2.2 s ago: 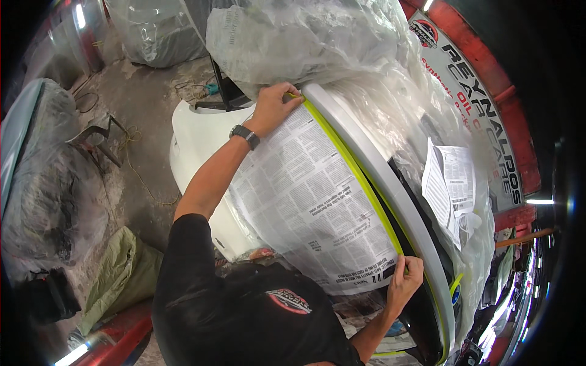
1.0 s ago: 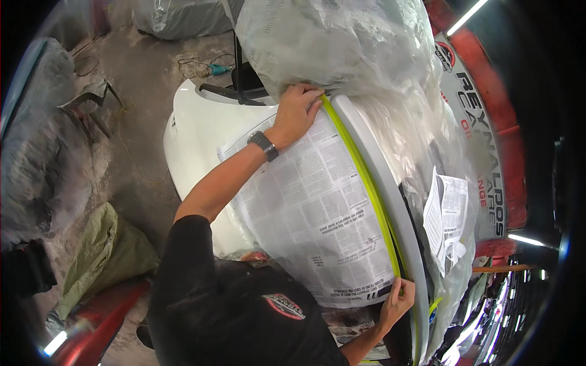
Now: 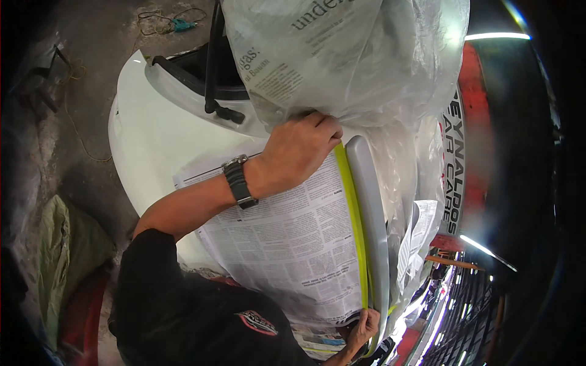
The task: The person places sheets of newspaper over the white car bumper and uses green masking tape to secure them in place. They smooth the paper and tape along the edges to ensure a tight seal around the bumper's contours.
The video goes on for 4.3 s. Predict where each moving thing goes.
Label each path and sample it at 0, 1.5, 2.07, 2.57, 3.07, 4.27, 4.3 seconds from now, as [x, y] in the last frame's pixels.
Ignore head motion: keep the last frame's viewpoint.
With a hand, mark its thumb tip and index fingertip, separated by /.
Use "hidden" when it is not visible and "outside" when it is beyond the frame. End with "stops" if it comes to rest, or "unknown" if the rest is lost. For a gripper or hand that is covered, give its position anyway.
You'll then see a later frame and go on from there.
left hand: [335, 141]/[333, 135] [334, 135]/[345, 125] [326, 133]/[329, 127] [333, 137]/[332, 129] [342, 135]/[344, 122] [341, 135]/[339, 126] [341, 134]/[339, 126]

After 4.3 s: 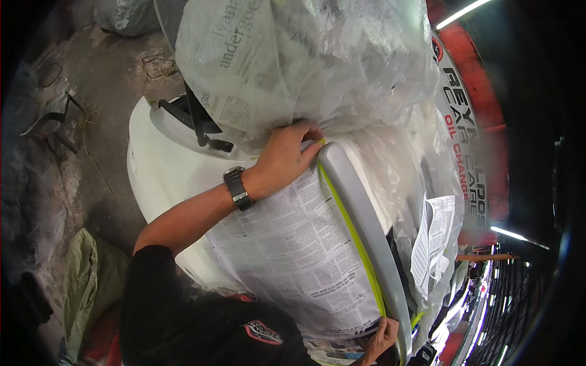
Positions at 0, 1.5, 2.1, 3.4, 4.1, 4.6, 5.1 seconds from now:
newspaper sheet with green taped edge: [295, 252] [291, 248] [295, 250] [302, 263] [300, 263] [309, 258] [309, 258]
left hand: [320, 145]/[319, 137] [319, 166]/[352, 147] [356, 237]/[382, 231] [383, 298]/[403, 297] [385, 302]/[406, 301] [348, 235]/[381, 219] [294, 157]/[298, 134]
right hand: [383, 320]/[383, 321] [384, 310]/[384, 308] [383, 306]/[381, 308] [381, 317]/[382, 319] [386, 310]/[384, 313] [399, 347]/[398, 347] [409, 334]/[414, 335]

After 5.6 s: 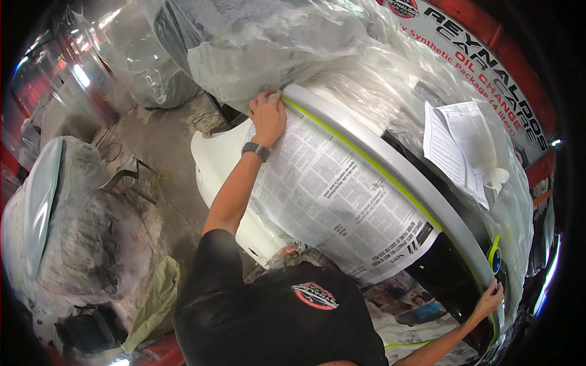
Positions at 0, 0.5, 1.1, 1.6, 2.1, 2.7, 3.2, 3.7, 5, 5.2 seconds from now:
green masking tape roll: [494, 260] [494, 260] [494, 259] [500, 251] [336, 252] [316, 252] [312, 261] [306, 258] [305, 275] [309, 279]
small piece of green tape: hidden hidden hidden hidden hidden [276, 276] [241, 168] stops
left hand: [281, 104]/[279, 93] [277, 100]/[279, 93] [294, 182]/[282, 151] [288, 213]/[288, 200] [319, 257]/[322, 233] [275, 267]/[273, 264] [236, 165]/[235, 163] [245, 168]/[233, 160] [294, 293]/[298, 289] [298, 298]/[305, 295]
right hand: [495, 281]/[501, 283] [495, 282]/[500, 283] [494, 272]/[500, 270] [507, 251]/[504, 253] [342, 269]/[344, 265] [330, 258]/[326, 260] [324, 267]/[320, 267] [317, 265]/[315, 265] [310, 292]/[321, 285] [311, 301]/[321, 296]

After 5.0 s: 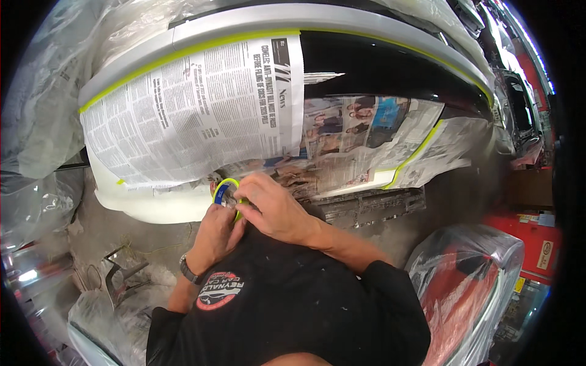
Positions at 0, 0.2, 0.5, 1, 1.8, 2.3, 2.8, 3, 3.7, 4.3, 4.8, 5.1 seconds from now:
green masking tape roll: [228, 199] [233, 198] [250, 196] [257, 199] [238, 198] [243, 205] [247, 209] [246, 212] [224, 203] [218, 203] stops
left hand: [242, 220]/[240, 214] [249, 221]/[248, 213] [268, 225]/[263, 218] [277, 225]/[273, 220] [261, 224]/[258, 204] [262, 225]/[261, 209] [254, 232]/[258, 209] [252, 232]/[256, 219] [217, 214]/[235, 204] [212, 214]/[230, 203] stops
right hand: [241, 209]/[239, 195] [251, 216]/[250, 204] [272, 217]/[271, 201] [280, 219]/[281, 203] [261, 221]/[258, 207] [272, 221]/[271, 210] [271, 229]/[272, 220] [274, 229]/[273, 225] [292, 141]/[299, 145] [329, 105]/[347, 80] [312, 104]/[329, 74] [314, 102]/[323, 78]

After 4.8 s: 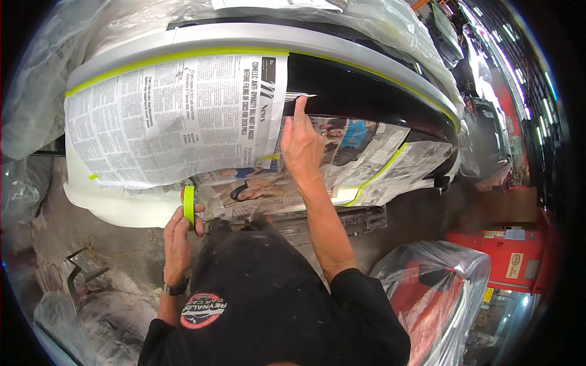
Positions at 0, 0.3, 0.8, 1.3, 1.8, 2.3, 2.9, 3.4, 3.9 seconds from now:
green masking tape roll: [190, 207] [190, 206] [189, 207] [190, 207] [192, 207] [194, 207] [195, 210] [193, 217] [213, 206]
right hand: [288, 121]/[307, 95] [290, 120]/[301, 98] [292, 148]/[322, 127] [292, 149]/[317, 127] [321, 139]/[342, 125] [302, 106]/[321, 98] [318, 96]/[325, 101] [294, 258]/[296, 259] [299, 254]/[295, 257]

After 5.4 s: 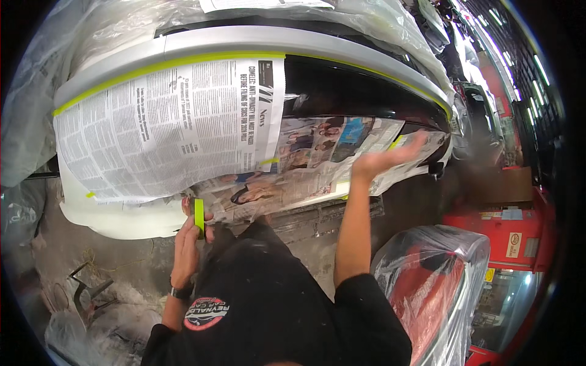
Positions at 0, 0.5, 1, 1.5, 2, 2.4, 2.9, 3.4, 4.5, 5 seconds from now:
green masking tape roll: [200, 218] [243, 197] [317, 213] [310, 231] [307, 230] [310, 231] hidden hidden hidden hidden
left hand: [196, 224]/[212, 216] [239, 205]/[241, 214] [317, 197]/[309, 201] [289, 131]/[293, 88] [285, 135]/[292, 98] [281, 166]/[276, 145] [223, 287]/[217, 294] [292, 117]/[247, 75] [294, 99]/[239, 70] [291, 103]/[234, 72]
right hand: [383, 145]/[411, 133] [351, 212]/[323, 194] [322, 215]/[309, 201] [313, 222]/[307, 225] [310, 221]/[303, 223] [315, 221]/[308, 223] unknown

